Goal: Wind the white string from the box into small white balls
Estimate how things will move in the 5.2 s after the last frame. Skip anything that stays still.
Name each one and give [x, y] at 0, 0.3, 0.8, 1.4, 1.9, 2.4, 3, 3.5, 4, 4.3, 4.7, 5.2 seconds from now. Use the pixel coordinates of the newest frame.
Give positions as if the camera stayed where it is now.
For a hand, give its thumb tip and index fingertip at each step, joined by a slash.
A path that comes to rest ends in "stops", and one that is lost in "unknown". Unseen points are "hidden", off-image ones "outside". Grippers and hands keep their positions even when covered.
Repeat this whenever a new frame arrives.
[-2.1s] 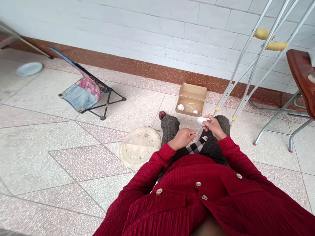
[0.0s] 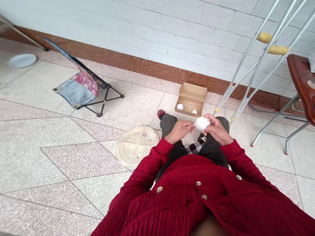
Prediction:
large white string ball: [202, 123] [202, 119] [198, 128] [197, 132] [201, 117] [192, 131] [207, 114] [196, 137] [200, 123] [195, 134] [206, 113] [198, 133]
left hand: [196, 125]/[193, 134] [197, 131]/[195, 137] [196, 124]/[196, 130] [194, 129]/[190, 135] [196, 129]/[193, 137] [191, 124]/[190, 128] [196, 133]/[192, 141] [194, 128]/[191, 134] [197, 132]/[193, 139] [193, 125]/[191, 130] [198, 134]/[196, 141] [196, 126]/[193, 133]
right hand: [203, 126]/[204, 120] [202, 122]/[203, 117] [200, 133]/[198, 124] [198, 135]/[197, 129] [202, 120]/[201, 113] [193, 135]/[193, 127] [206, 117]/[209, 112] [198, 141]/[194, 133] [199, 126]/[203, 120] [198, 138]/[195, 130] [206, 117]/[210, 113] [200, 136]/[198, 129]

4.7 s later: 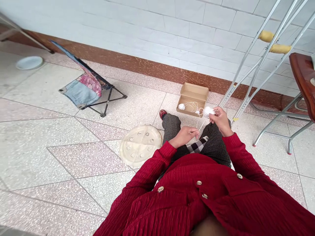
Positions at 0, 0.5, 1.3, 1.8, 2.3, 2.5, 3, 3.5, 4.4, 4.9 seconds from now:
large white string ball: [208, 112] [200, 132] [196, 133] [211, 109] [203, 129] [210, 112] [206, 114] [208, 117] [203, 127] [226, 104]
left hand: [200, 132]/[198, 140] [198, 125]/[195, 132] [193, 126]/[190, 132] [198, 133]/[196, 140] [196, 127]/[195, 133] [199, 130]/[195, 138] [199, 133]/[196, 141] [198, 130]/[195, 137] [199, 127]/[196, 132] [191, 131]/[189, 137]
right hand: [208, 116]/[212, 112] [202, 135]/[200, 127] [197, 136]/[196, 129] [210, 114]/[213, 108] [204, 133]/[201, 124] [210, 116]/[212, 112] [205, 119]/[208, 112] [209, 121]/[209, 114] [206, 132]/[202, 119] [228, 106]/[225, 102]

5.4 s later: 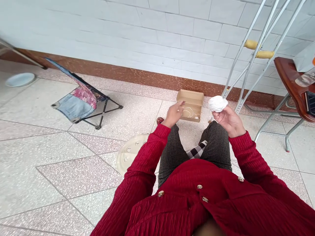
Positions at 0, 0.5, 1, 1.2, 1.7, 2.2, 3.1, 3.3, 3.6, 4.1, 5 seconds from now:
large white string ball: [218, 104] [228, 97] [234, 92] [212, 101] [213, 103] [206, 116] [196, 134] [199, 133] [206, 116] [201, 130] [196, 129]
left hand: [184, 108]/[186, 101] [197, 126]/[196, 132] [175, 119]/[177, 119] [186, 107]/[186, 99] [203, 124]/[201, 129] [193, 121]/[195, 123] [195, 128]/[196, 131] [194, 127]/[194, 133] [199, 137]/[196, 144] [194, 130]/[193, 136] [192, 126]/[194, 131]
right hand: [220, 105]/[219, 103] [227, 99]/[227, 95] [233, 96]/[235, 90] [214, 103]/[213, 99] [213, 106]/[213, 99] unknown

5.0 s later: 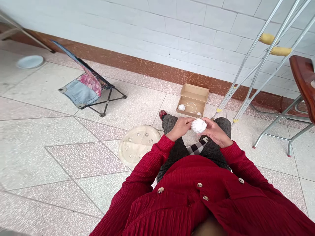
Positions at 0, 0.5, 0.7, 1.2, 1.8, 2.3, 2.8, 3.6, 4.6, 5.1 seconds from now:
large white string ball: [198, 126] [209, 110] [205, 120] [206, 124] [206, 118] [207, 120] [196, 137] [199, 121] [198, 131] [205, 122]
left hand: [194, 123]/[195, 128] [197, 132]/[194, 138] [195, 129]/[195, 133] [199, 130]/[199, 136] [197, 135]/[193, 141] [198, 128]/[195, 136] [194, 126]/[191, 132] [196, 126]/[194, 130] [195, 129]/[193, 134] [199, 129]/[196, 136]
right hand: [199, 132]/[200, 122] [208, 114]/[208, 107] [204, 124]/[204, 116] [208, 127]/[207, 121] [204, 123]/[207, 117] [208, 124]/[207, 119] [199, 141]/[197, 133] [197, 124]/[198, 117] [198, 134]/[197, 126] [208, 121]/[204, 120]

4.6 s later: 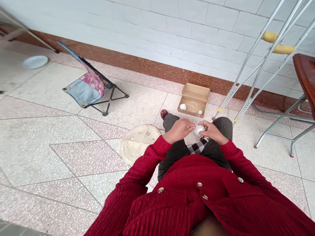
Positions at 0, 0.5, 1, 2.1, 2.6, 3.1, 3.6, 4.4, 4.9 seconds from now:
large white string ball: [199, 130] [207, 121] [198, 133] [200, 135] [208, 111] [199, 129] [209, 111] [210, 111] [204, 133]
left hand: [197, 128]/[194, 132] [200, 128]/[198, 135] [195, 126]/[193, 132] [195, 125]/[191, 132] [200, 132]/[195, 139] [195, 121]/[194, 126] [200, 132]/[196, 139] [199, 132]/[195, 139] [198, 126]/[194, 132]
right hand: [199, 133]/[198, 126] [209, 120]/[206, 119] [199, 134]/[199, 128] [204, 138]/[199, 129] [208, 112]/[211, 106] [202, 133]/[199, 122] [208, 116]/[213, 108] [209, 116]/[214, 108] [209, 136]/[202, 125]

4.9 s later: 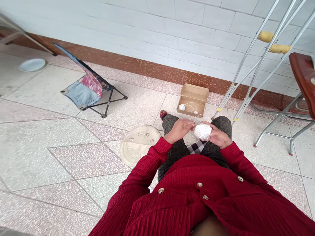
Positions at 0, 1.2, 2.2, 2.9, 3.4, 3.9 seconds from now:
large white string ball: [202, 132] [207, 115] [211, 110] [216, 107] [212, 109] [214, 109]
left hand: [196, 125]/[193, 132] [196, 125]/[193, 132] [204, 115]/[206, 105] [200, 117]/[199, 124] [204, 112]/[205, 104] [200, 117]/[200, 122]
right hand: [207, 135]/[200, 124] [208, 116]/[208, 112] [214, 113]/[212, 105] [220, 108]/[218, 103] [215, 111]/[214, 106] [219, 110]/[217, 104]

